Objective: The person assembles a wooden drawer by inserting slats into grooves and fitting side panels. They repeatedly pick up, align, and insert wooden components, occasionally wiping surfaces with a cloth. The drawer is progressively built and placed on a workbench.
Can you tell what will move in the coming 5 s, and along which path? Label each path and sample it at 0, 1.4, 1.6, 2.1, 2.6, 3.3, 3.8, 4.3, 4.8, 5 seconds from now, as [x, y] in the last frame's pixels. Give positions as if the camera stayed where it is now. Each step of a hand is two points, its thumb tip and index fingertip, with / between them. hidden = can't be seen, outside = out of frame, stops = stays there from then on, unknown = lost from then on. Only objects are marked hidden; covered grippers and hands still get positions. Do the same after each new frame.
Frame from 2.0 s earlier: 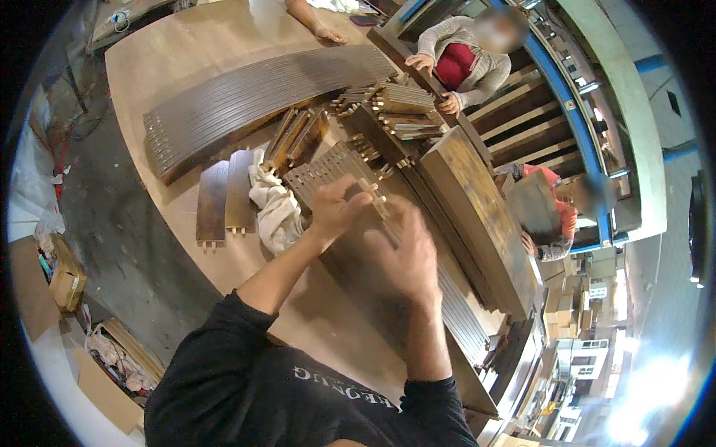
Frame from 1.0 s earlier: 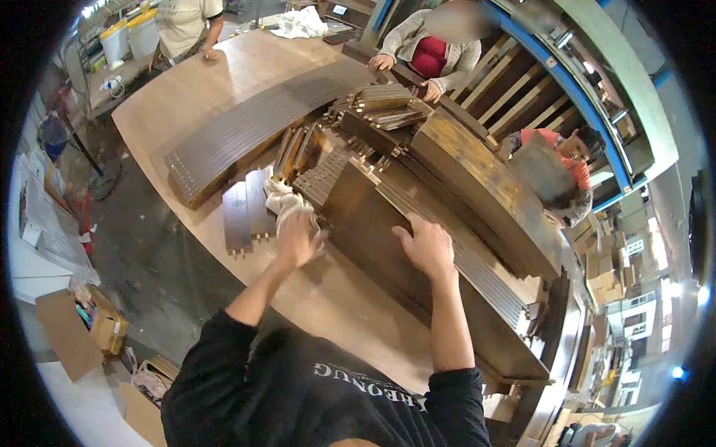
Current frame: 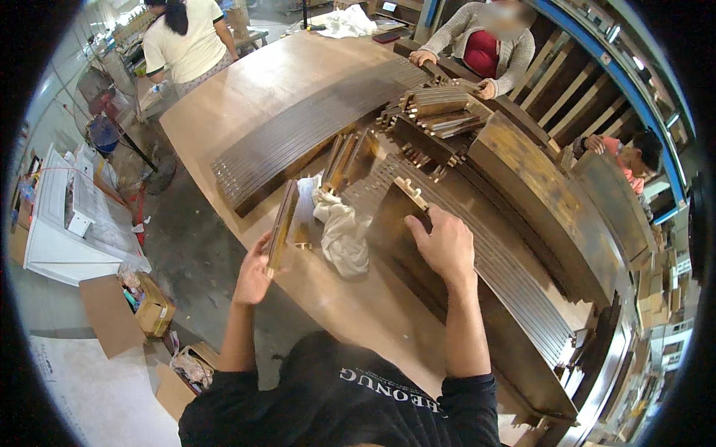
long thin dark wooden panel: [436, 293] [475, 326] [478, 332] [476, 327] [482, 338] [504, 360] [455, 339] [461, 331] [459, 319] [457, 319]
short dark doweled rail: [397, 212] [397, 212] [397, 212] [397, 212] [397, 212] [380, 200] [421, 198] [420, 232] [414, 224] [411, 223]
short dark doweled rail: [550, 413] [550, 413] [550, 413] [550, 413] [550, 413] [545, 421] outside [538, 445] stops
short yellow-brown doweled rail: [282, 227] [375, 184] [335, 135] [370, 190] [300, 209] [292, 221] [286, 228] stops
long grooved dark wooden slat: [427, 302] [427, 302] [427, 302] [427, 302] [427, 302] [498, 371] [470, 357] [443, 342] [441, 334] [439, 333]
left hand: [267, 254]/[275, 235] [335, 217]/[326, 215] [324, 213]/[322, 208] [336, 231]/[331, 233] [313, 221]/[291, 186] [360, 171]/[355, 155] [384, 182]/[383, 163] [409, 212]/[401, 194] [406, 198]/[401, 185] [398, 200]/[396, 186]
right hand: [413, 219]/[428, 222] [390, 212]/[403, 221] [392, 213]/[404, 220] [399, 218]/[407, 222] [394, 234]/[401, 236] [569, 433]/[564, 421] outside outside/[555, 444] stops

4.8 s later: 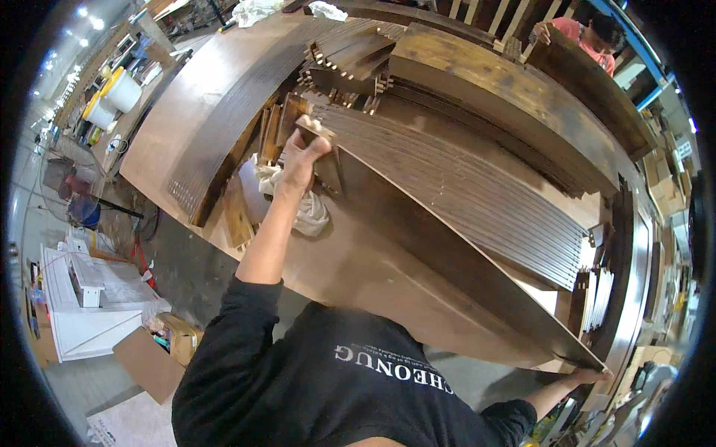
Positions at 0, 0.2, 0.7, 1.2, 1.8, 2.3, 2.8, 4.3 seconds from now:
long thin dark wooden panel: [439, 246] [438, 246] [452, 252] [485, 282] [535, 301] [525, 295] [553, 296] [576, 309]
short dark doweled rail: [324, 156] [322, 156] [339, 169] [348, 163] [541, 258] stops
short dark doweled rail: [587, 365] [587, 370] [587, 363] [588, 365] [585, 361] [586, 349] [580, 359] [597, 356]
long grooved dark wooden slat: [425, 267] [424, 267] [436, 270] [473, 296] [492, 302] [493, 300] [470, 287] [540, 329]
left hand: [323, 136]/[320, 127] [316, 141]/[316, 130] [335, 144]/[336, 137] [313, 134]/[308, 114] [493, 272]/[493, 263] [490, 268]/[488, 256] [541, 273]/[543, 263] [521, 303]/[547, 294]
right hand: [611, 379]/[602, 362] [609, 381]/[605, 365] [613, 373]/[610, 361] [612, 365]/[612, 357] [606, 364]/[605, 358] [603, 356]/[603, 346] [604, 362]/[602, 355] [609, 357]/[612, 351]

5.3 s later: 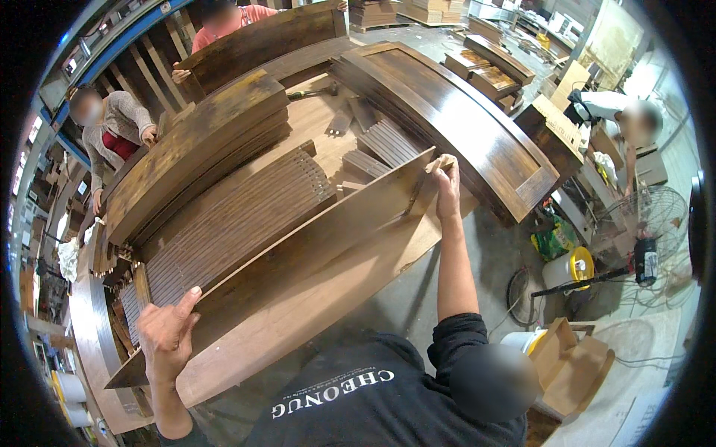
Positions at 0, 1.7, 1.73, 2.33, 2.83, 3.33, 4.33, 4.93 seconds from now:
long thin dark wooden panel: [302, 251] [303, 253] [303, 253] [302, 252] [300, 247] [303, 241] [272, 250] [233, 275]
short dark doweled rail: [426, 188] [425, 188] [425, 187] [424, 186] [426, 182] [437, 181] [447, 180] [428, 179]
long grooved dark wooden slat: [317, 269] [316, 270] [316, 270] [316, 270] [312, 268] [313, 264] [284, 272] [255, 298]
left hand: [192, 315]/[194, 289] [195, 313]/[197, 288] [195, 314]/[197, 289] [198, 314]/[202, 289] [196, 299]/[202, 278] [213, 276]/[214, 250] [238, 262]/[213, 243] [215, 293]/[188, 279]
right hand: [433, 170]/[438, 161] [433, 169]/[436, 162] [433, 168]/[435, 162] [432, 169]/[435, 161] [434, 151]/[438, 149] [421, 162]/[446, 152] [427, 154]/[441, 147] [253, 262]/[253, 233]

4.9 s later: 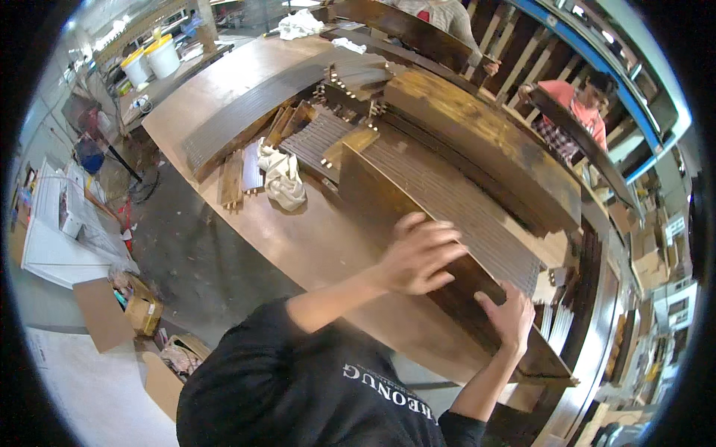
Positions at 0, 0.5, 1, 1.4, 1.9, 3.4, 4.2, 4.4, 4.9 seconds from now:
long thin dark wooden panel: [453, 274] [449, 260] [437, 264] [434, 260] [428, 259] [423, 251] [421, 253] [404, 232] [420, 256]
short dark doweled rail: [349, 145] [359, 142] [354, 149] [373, 175] [369, 194] [357, 195] [365, 195] [369, 199] [371, 199]
long grooved dark wooden slat: [436, 299] [409, 257] [390, 269] [396, 254] stops
left hand: [450, 276]/[461, 248] [353, 161]/[348, 139] [351, 188]/[351, 153] [371, 202]/[371, 170] [368, 212]/[368, 187] [368, 207]/[364, 179] [383, 205]/[366, 176] [386, 212]/[369, 178] [378, 200]/[368, 179]
right hand: [481, 296]/[500, 283] [393, 206]/[407, 207] [421, 250]/[443, 250] [424, 250]/[442, 250] [423, 248]/[441, 246] [425, 249]/[441, 248] [426, 256]/[444, 253] [411, 233]/[439, 201] [318, 167]/[340, 138]

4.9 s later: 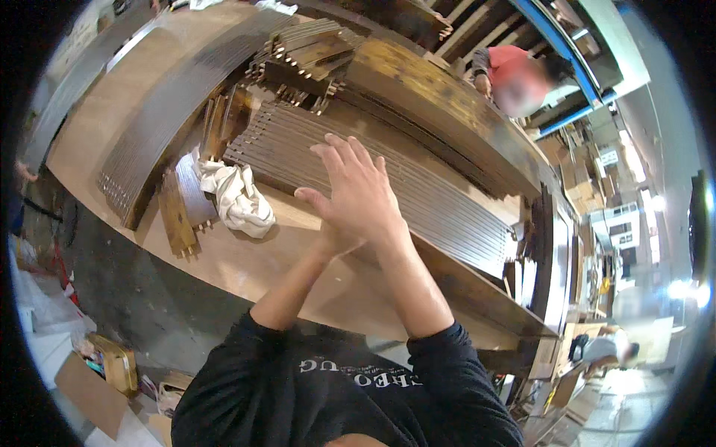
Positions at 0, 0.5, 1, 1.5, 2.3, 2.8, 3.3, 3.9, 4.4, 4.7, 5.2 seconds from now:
long thin dark wooden panel: [442, 274] [454, 280] [445, 289] [494, 332] [495, 338] [485, 339] [463, 328] [466, 326] [474, 321] [482, 308] [496, 319]
short dark doweled rail: [376, 220] [381, 223] [318, 222] [339, 250] hidden hidden hidden hidden hidden [428, 294] [474, 316]
short dark doweled rail: [541, 330] [547, 343] [557, 342] [519, 342] [501, 332] [503, 338] [501, 342] [500, 341] [502, 330] [507, 309] [515, 302]
long grooved dark wooden slat: [442, 293] [443, 315] [438, 313] hidden hidden hidden hidden hidden hidden hidden hidden
long grooved dark wooden slat: hidden hidden hidden hidden [453, 262] [453, 262] [451, 256] [442, 294] [469, 296] [547, 287] [571, 313]
left hand: [379, 216]/[364, 193] [407, 229]/[387, 204] [316, 204]/[304, 194] [360, 224]/[329, 217] [481, 322]/[494, 318] [501, 337]/[501, 327] [437, 262]/[459, 264] [416, 294]/[445, 294] [436, 291]/[455, 286] [511, 292]/[521, 259] [541, 300]/[566, 285]
right hand: [304, 192]/[322, 146] [461, 283]/[478, 258] [482, 293]/[518, 277] [551, 337]/[552, 339] [547, 351]/[539, 338] [539, 338]/[543, 338] [537, 344]/[542, 343] [539, 343]/[543, 343] [538, 337]/[541, 338] [545, 318]/[544, 322] [547, 319]/[547, 323]

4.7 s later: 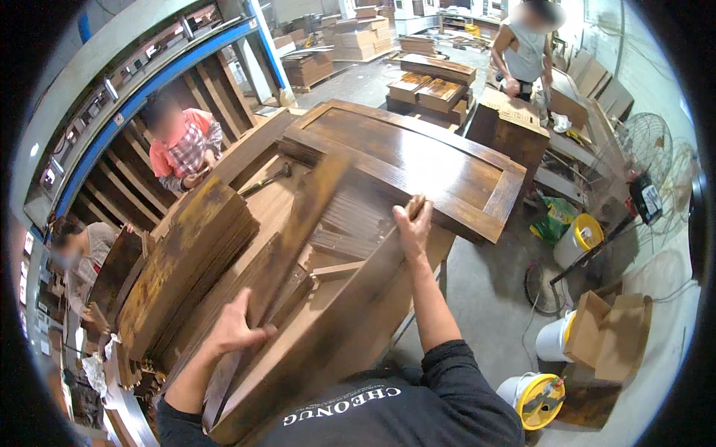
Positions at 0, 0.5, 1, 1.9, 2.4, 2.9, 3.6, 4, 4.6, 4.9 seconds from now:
long thin dark wooden panel: [330, 324] [334, 326] [334, 324] [317, 311] [331, 312] [339, 317] [245, 389] [213, 414] [215, 427] [211, 433]
short dark doweled rail: [227, 428] [227, 426] [231, 429] [227, 429] hidden hidden [200, 434] [192, 435] [199, 430] [194, 438]
short dark doweled rail: [408, 221] [401, 214] [397, 213] [385, 232] [407, 232] [407, 241] [338, 301] [258, 395] outside outside
long grooved dark wooden slat: hidden hidden hidden [339, 349] hidden hidden [270, 404] [241, 431] [241, 444] outside
long grooved dark wooden slat: [274, 274] [299, 255] [307, 259] [282, 276] [304, 291] [309, 294] [195, 382] [163, 430] [156, 445] [158, 446]
left hand: [273, 329]/[253, 289] [285, 294]/[274, 240] [285, 301]/[278, 246] [285, 310]/[275, 260] [301, 327]/[302, 280] [300, 338]/[299, 289] [226, 392]/[219, 390] [183, 422]/[171, 418] [192, 421]/[183, 416] [187, 428]/[178, 423]
right hand: [396, 208]/[415, 196] [384, 219]/[413, 196] [379, 217]/[399, 199] [327, 176]/[336, 184] [428, 194]/[418, 189] [414, 225]/[407, 217] [301, 306]/[312, 266] [188, 413]/[180, 390] [181, 419]/[176, 404] [185, 422]/[181, 406]

